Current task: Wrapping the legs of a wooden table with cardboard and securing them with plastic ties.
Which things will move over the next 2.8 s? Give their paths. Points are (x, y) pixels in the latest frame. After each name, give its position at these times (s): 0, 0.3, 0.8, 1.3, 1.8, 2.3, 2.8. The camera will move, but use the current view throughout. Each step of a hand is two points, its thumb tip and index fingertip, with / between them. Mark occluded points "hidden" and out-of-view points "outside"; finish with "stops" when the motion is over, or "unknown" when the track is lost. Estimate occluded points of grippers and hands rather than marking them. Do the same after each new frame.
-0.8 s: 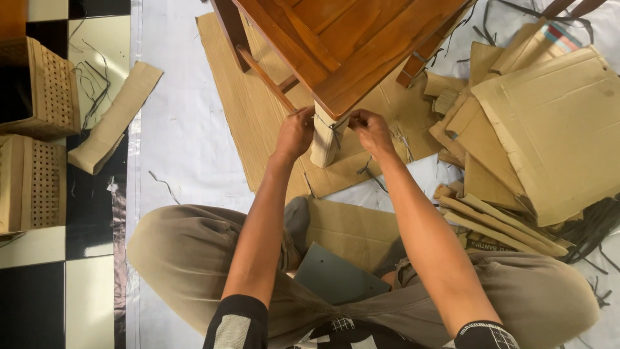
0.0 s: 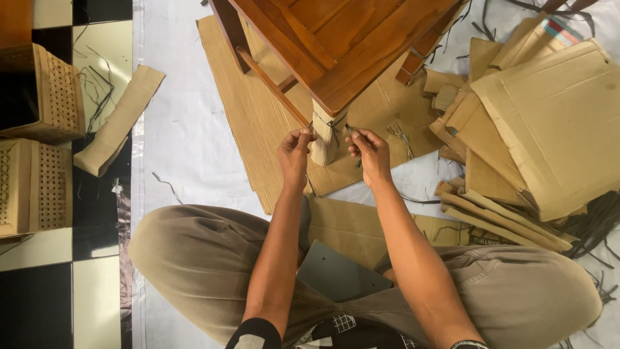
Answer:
black plastic tie: (339, 127) (342, 131) (338, 144) (333, 146) stops
left hand: (307, 131)/(310, 133) (308, 136)/(312, 138) (319, 146)/(321, 147) (322, 146)/(321, 153) (328, 152)/(326, 156) (326, 154)/(328, 153) (334, 161)/(333, 157)
right hand: (353, 135)/(351, 133) (350, 136)/(350, 133) (340, 148)/(340, 149) (327, 147)/(330, 148) (329, 144)/(332, 147) (315, 156)/(315, 155) (324, 148)/(329, 144)

